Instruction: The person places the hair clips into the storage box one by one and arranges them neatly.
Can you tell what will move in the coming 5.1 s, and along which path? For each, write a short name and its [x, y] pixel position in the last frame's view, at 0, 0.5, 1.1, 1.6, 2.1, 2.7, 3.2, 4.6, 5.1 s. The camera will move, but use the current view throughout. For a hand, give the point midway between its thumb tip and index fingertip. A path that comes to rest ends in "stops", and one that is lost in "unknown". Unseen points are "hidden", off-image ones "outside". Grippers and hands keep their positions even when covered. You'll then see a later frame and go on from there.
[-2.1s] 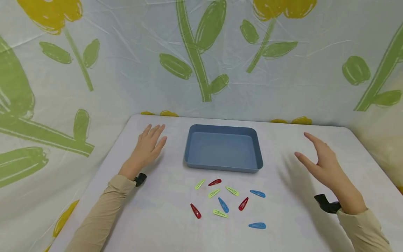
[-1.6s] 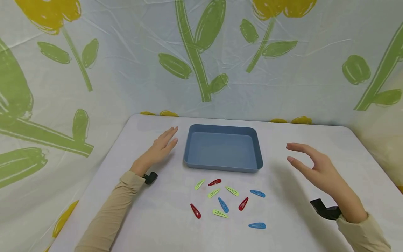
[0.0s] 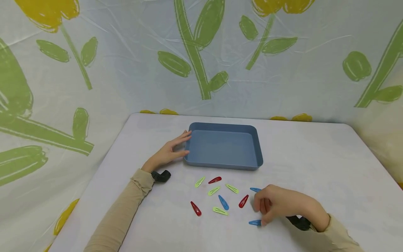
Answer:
blue hair clip: [257, 223] [257, 223] [257, 222] [257, 223] [256, 223] [256, 224] [252, 222] [238, 206] [238, 198]
right hand: [261, 220] [262, 226] [262, 226] [262, 225] [261, 226] [261, 227] [257, 225] [242, 211] [241, 203]

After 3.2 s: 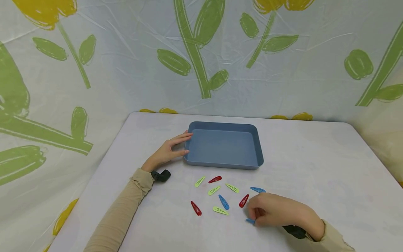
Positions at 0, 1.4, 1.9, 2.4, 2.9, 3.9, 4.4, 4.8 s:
blue hair clip: [253, 222] [239, 206] [239, 198] [239, 184] [236, 169] [224, 135] [216, 120] [210, 114]
right hand: [258, 225] [243, 211] [242, 203] [242, 188] [239, 171] [225, 137] [217, 120] [210, 114]

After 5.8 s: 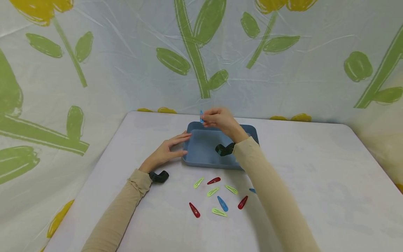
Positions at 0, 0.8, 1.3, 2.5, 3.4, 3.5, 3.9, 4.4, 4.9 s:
blue hair clip: [201, 117] [201, 130] [202, 137] stops
right hand: [202, 117] [201, 129] [202, 135] [203, 137] [202, 138] [202, 138] [202, 138] [204, 134] [210, 132]

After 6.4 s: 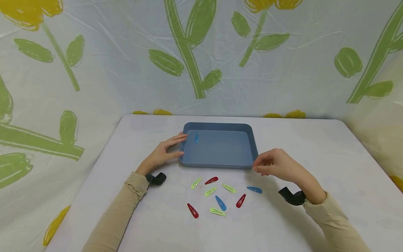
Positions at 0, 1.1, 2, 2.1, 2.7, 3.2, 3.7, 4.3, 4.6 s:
blue hair clip: [255, 190] [255, 190] [252, 190] [252, 190] [251, 186] [246, 179] [237, 169] [224, 155] [218, 146]
right hand: [256, 172] [256, 192] [255, 193] [254, 193] [256, 189] [251, 182] [241, 172] [227, 158] [220, 149]

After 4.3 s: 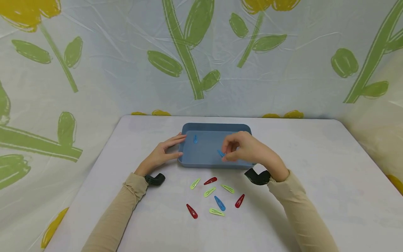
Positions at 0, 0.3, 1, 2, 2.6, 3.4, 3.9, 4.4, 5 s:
blue hair clip: [222, 155] [217, 146] [209, 124] [205, 122] [205, 130] [205, 139] stops
right hand: [225, 158] [219, 149] [209, 126] [205, 123] [206, 130] [206, 137] stops

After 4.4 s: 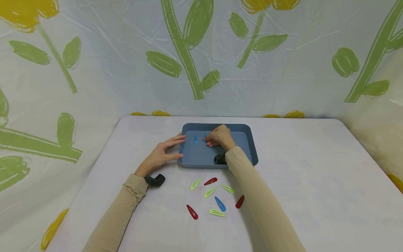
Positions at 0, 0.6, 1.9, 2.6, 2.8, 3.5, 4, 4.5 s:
right hand: [206, 140] [206, 140] [210, 135] [217, 161] [219, 176] [221, 198] [221, 204] [221, 206]

